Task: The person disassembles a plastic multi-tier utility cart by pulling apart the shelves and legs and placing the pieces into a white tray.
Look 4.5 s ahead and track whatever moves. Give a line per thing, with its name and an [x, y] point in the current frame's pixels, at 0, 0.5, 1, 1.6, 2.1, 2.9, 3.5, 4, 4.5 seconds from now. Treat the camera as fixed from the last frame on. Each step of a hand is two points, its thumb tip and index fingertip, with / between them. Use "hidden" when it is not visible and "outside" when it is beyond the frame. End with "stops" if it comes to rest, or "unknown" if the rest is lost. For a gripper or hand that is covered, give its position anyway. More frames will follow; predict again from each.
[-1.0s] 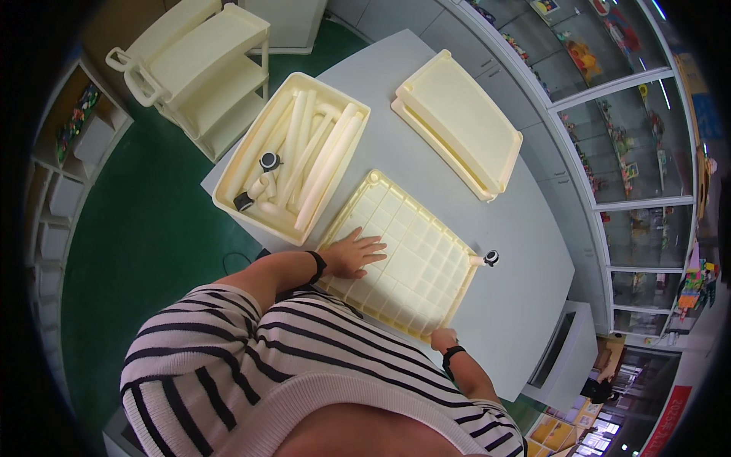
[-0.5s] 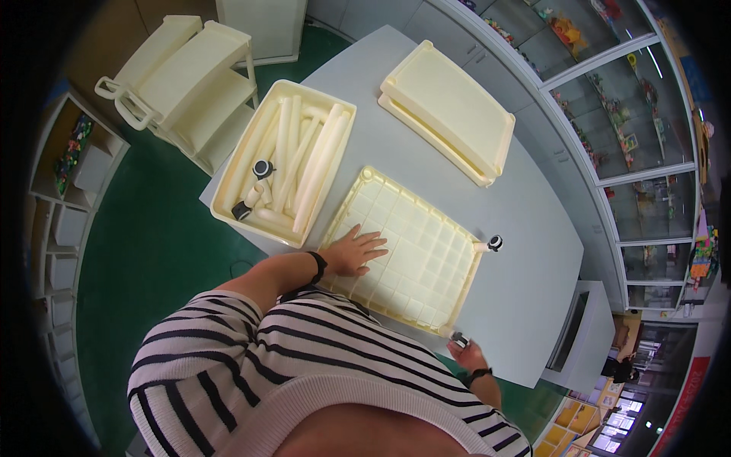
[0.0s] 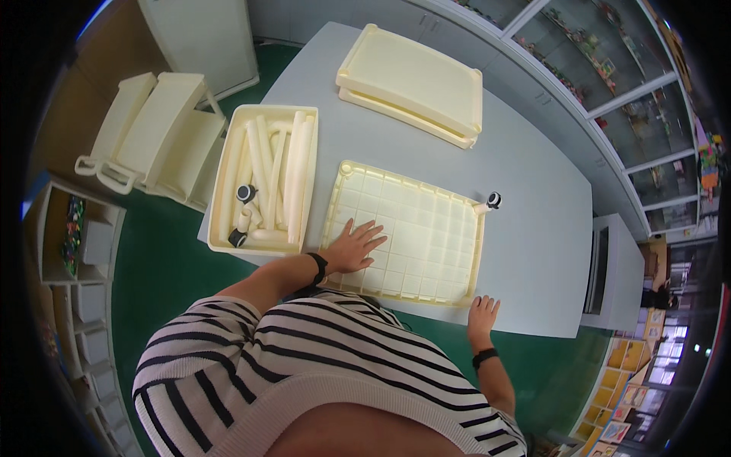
black and white caster wheel with cream stem: hidden hidden hidden hidden [504, 300] [383, 227] [257, 202] [266, 198] [266, 198]
left hand: [372, 260]/[384, 237] [372, 259]/[384, 236] [373, 259]/[385, 236] [375, 260]/[387, 238] [377, 259]/[387, 236] [384, 246]/[387, 222] [296, 209]/[293, 184] [377, 248]/[384, 226] [377, 251]/[385, 229]
right hand: [479, 306]/[481, 295] [472, 307]/[472, 305] [474, 304]/[473, 302] [473, 315]/[475, 313] [490, 302]/[489, 304] [379, 238]/[382, 222] [485, 198]/[506, 189] [475, 192]/[490, 204] [476, 196]/[475, 206]

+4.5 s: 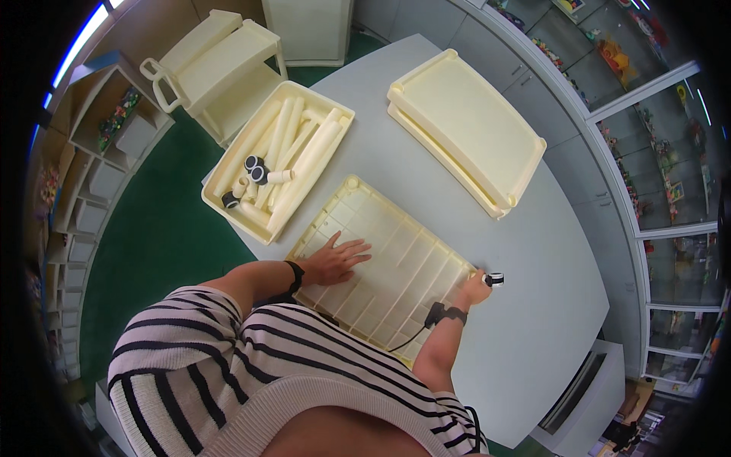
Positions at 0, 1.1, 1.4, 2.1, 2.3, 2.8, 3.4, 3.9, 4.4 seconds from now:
black and white caster wheel with cream stem: [491, 280] [476, 268] [308, 275] [287, 212] [282, 195] [272, 156] stops
cream plastic shelf with ribbed underside: [379, 270] [379, 270] [379, 270] [379, 270] [379, 270] [386, 271] [409, 261] [370, 272] [359, 282]
left hand: [350, 274]/[368, 258] [352, 271]/[368, 253] [332, 289]/[339, 279] [281, 155]/[287, 136] [280, 158]/[285, 138] [327, 212]/[332, 191] [326, 189]/[334, 178] [313, 173]/[331, 161] [309, 199]/[332, 177]
right hand: [482, 268]/[477, 278] [461, 264]/[460, 269] [321, 291]/[319, 283] [413, 335]/[429, 338] [415, 339]/[436, 340] [424, 349]/[432, 359] [437, 359]/[450, 364] [465, 384]/[462, 354] [425, 350]/[440, 342]

